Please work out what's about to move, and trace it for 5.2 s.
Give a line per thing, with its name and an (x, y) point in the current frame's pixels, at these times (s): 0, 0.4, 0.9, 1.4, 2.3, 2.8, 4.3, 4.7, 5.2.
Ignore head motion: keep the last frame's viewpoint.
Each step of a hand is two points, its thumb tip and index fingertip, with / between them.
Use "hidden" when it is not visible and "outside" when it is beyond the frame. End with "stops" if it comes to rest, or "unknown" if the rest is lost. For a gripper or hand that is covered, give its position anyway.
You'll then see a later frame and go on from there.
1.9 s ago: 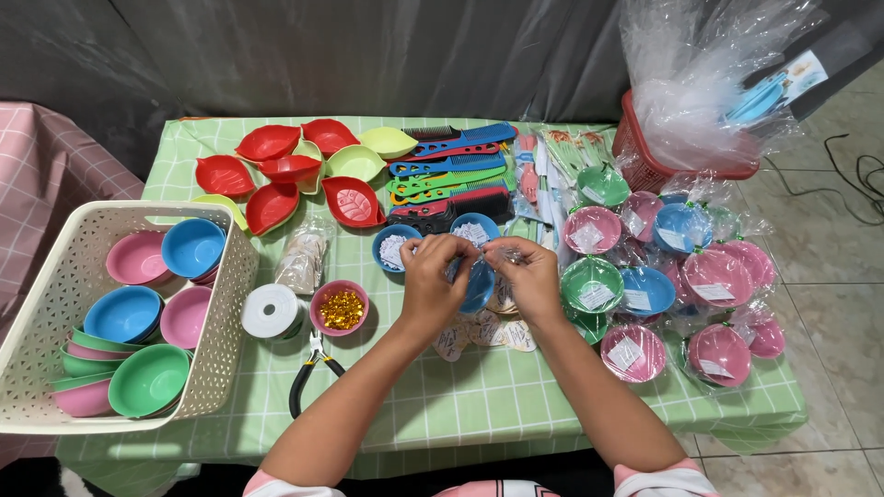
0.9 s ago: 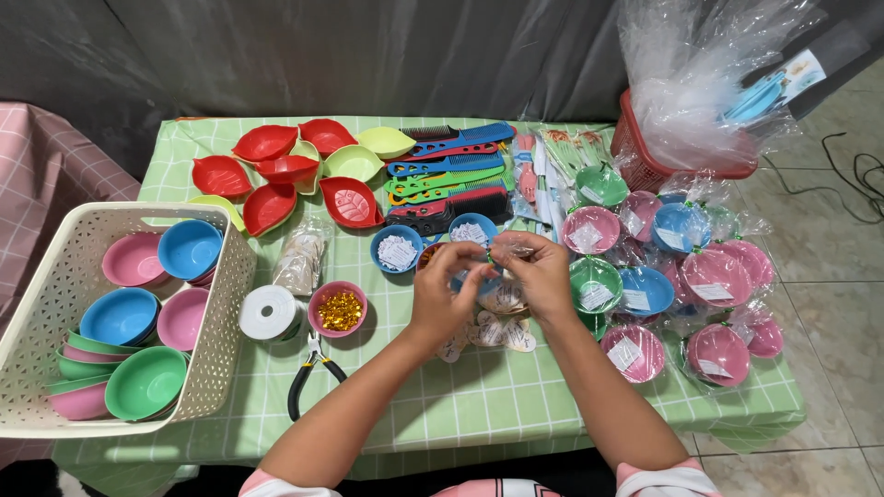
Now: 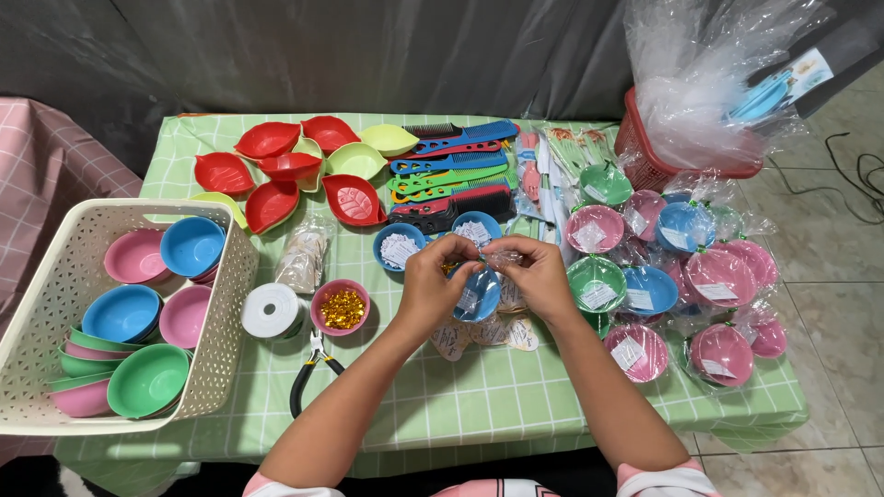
blue bowl wrapped in clear plastic: (477, 294) (479, 296) (476, 297) (480, 297) (488, 292) (614, 269) (646, 263) stops
clear plastic bag: hidden hidden hidden hidden hidden hidden (738, 95) (505, 272) (491, 287)
left hand: (480, 265)/(480, 254) (476, 258)/(477, 261) (470, 257)/(469, 261) (482, 266)/(472, 236) (475, 256)/(470, 243) (457, 243)/(464, 231) (480, 258)/(484, 250) (482, 278)/(487, 213) (484, 270)/(470, 248)
right hand: (482, 257)/(484, 244) (485, 258)/(486, 247) (491, 256)/(489, 258) (497, 262)/(488, 260) (487, 255)/(490, 249) (623, 230)/(611, 231) (786, 68)/(768, 61) (527, 264)/(515, 264) (504, 240)/(506, 224)

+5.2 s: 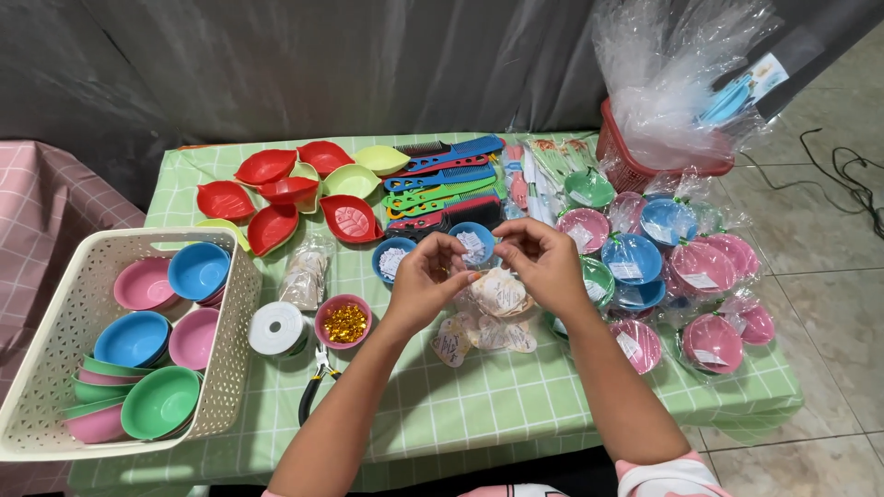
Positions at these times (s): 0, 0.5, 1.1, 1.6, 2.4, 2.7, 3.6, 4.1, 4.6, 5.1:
pink plastic bowl: (195, 338) (195, 338) (195, 338) (195, 338) (196, 287) (435, 251) (481, 247) (489, 261) (479, 258) (479, 253)
clear plastic bag: (486, 293) (504, 323) (511, 301) (537, 271) (536, 288) (501, 339) (517, 315) (512, 318) (498, 313) (491, 291)
left hand: (479, 277)/(465, 257) (482, 280)/(484, 274) (410, 239)/(410, 216) (208, 328)/(169, 297) (169, 297)/(173, 258) (407, 244)/(422, 218) (479, 272)/(463, 221) (477, 268)/(471, 228) (459, 251)/(465, 229) (459, 254)/(458, 224)
right hand: (495, 247)/(496, 232) (493, 261)/(496, 267) (534, 233)/(527, 243) (566, 223)/(568, 230) (551, 236)/(554, 245) (491, 293)/(495, 300) (502, 243)/(499, 241) (501, 239)/(495, 225) (488, 254)/(483, 224) (495, 251)/(485, 233)

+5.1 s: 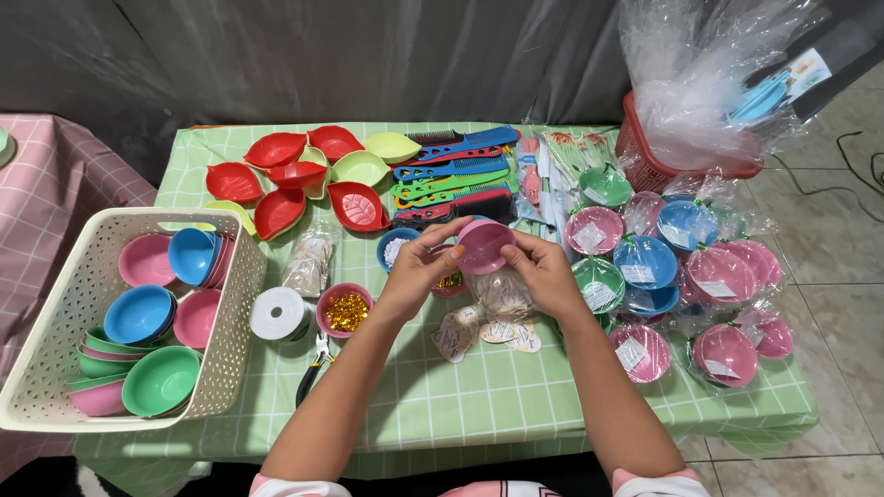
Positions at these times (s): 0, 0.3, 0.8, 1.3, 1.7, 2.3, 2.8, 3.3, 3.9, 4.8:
pink plastic bowl: (485, 247) (485, 253) (481, 262) (500, 246) (496, 251) (479, 262) (474, 264) (487, 248) (493, 290) (491, 298)
clear plastic bag: (495, 287) (493, 292) (489, 301) (504, 287) (503, 290) (488, 304) (482, 307) (488, 296) (487, 313) (493, 301)
small white paper label: hidden hidden hidden hidden hidden (463, 239) (468, 257) (481, 249) (485, 291) (490, 305)
left hand: (463, 248)/(464, 217) (468, 259)/(467, 227) (465, 250)/(465, 234) (405, 252)/(401, 239) (397, 242)/(395, 240) (447, 241)/(448, 239) (462, 251)/(470, 247) (467, 250)/(472, 232) (473, 270)/(465, 267) (486, 275)/(484, 240)
right hand: (501, 246)/(491, 226) (507, 245)/(492, 217) (498, 253)/(489, 222) (521, 230)/(514, 211) (511, 236)/(502, 216) (494, 246)/(485, 226) (488, 250)/(480, 229) (510, 235)/(501, 216) (496, 250)/(496, 262) (520, 241)/(520, 251)

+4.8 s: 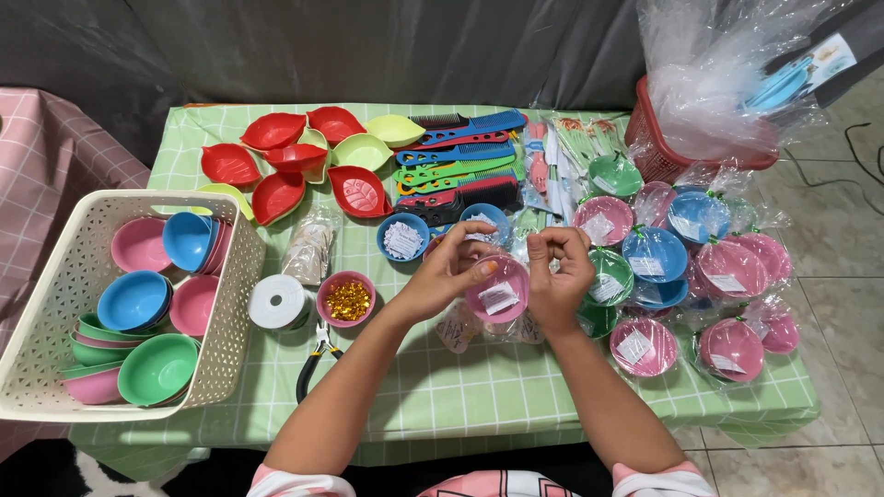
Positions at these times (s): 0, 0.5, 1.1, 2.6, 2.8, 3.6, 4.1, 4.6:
pink plastic bowl: (497, 290) (482, 262) (482, 269) (482, 257) (488, 259) (485, 281) (481, 292) (480, 289)
clear plastic bag: (500, 293) (485, 245) (483, 248) (478, 251) (481, 253) (482, 274) (481, 284) (480, 282)
small white paper label: (497, 297) (484, 266) (481, 279) (488, 262) (495, 267) (484, 286) (479, 295) (467, 295)
left hand: (494, 266)/(492, 230) (483, 254)/(459, 205) (494, 251)/(487, 239) (450, 220)/(444, 212) (451, 225)/(448, 213) (461, 239)/(467, 226) (482, 254)/(482, 220) (482, 244)/(479, 242)
right hand: (529, 232)/(530, 242) (499, 239)/(512, 220) (507, 235)/(509, 217) (522, 221)/(517, 229) (527, 216)/(518, 222) (498, 241)/(485, 230) (480, 261)/(468, 266) (500, 238)/(483, 257)

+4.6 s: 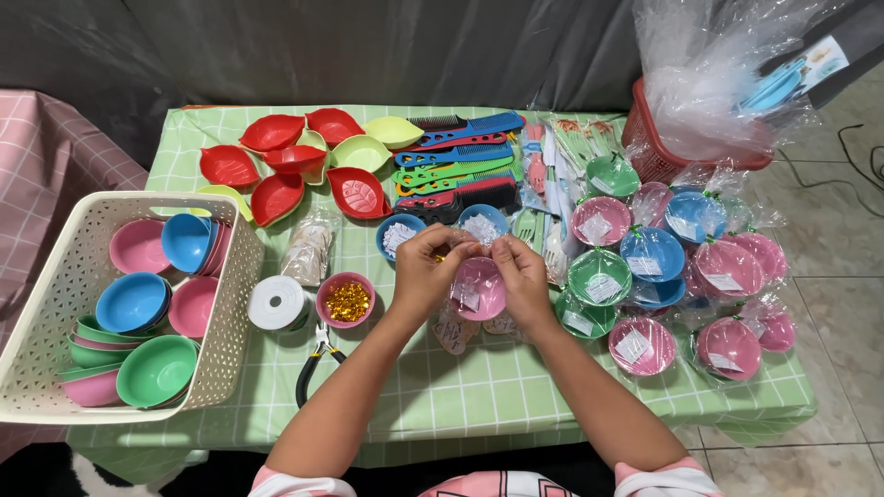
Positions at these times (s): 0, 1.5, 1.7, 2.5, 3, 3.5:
pink plastic bowl: (478, 289) (488, 305) (485, 310) (486, 258) (497, 266) (502, 246)
clear plastic bag: (478, 282) (492, 284) (492, 288) (487, 227) (522, 235) (514, 221)
small white paper label: (466, 295) (478, 312) (474, 317) (486, 268) (493, 276) (494, 257)
left hand: (480, 244)/(477, 242) (504, 269)/(509, 280) (503, 286)/(509, 290) (495, 266)/(481, 215) (491, 267)/(497, 233) (480, 250)/(487, 218)
right hand: (497, 238)/(481, 258) (491, 258)/(475, 267) (487, 267)/(475, 274) (502, 238)/(505, 233) (545, 237)/(530, 201) (506, 237)/(515, 211)

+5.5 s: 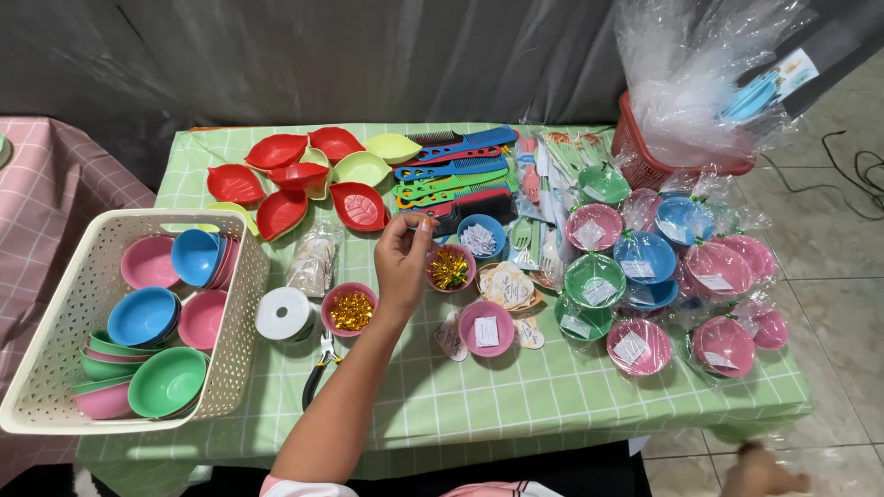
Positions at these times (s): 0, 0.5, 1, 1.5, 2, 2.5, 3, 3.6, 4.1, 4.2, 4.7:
clear plastic bag: hidden hidden hidden hidden (484, 259) (465, 247) (478, 288) (486, 307) (465, 270) (457, 262) (442, 249)
left hand: (426, 223)/(432, 231) (427, 224)/(434, 232) (427, 224)/(433, 232) (430, 224)/(434, 231) (486, 277)/(493, 233) (449, 231)/(449, 221) (465, 252)/(464, 234) (486, 274)/(477, 272) (465, 260)/(453, 207) (456, 254)/(442, 203) (430, 239)/(412, 193)
right hand: (771, 474)/(800, 473) (698, 425)/(707, 445) (858, 137)/(881, 115) (870, 58)/(866, 48) (526, 285)/(544, 236) (495, 229)/(491, 213) (493, 243)/(489, 217) (512, 257)/(514, 258) (492, 238)/(498, 229) (515, 222)/(517, 213) (491, 308)/(486, 304)

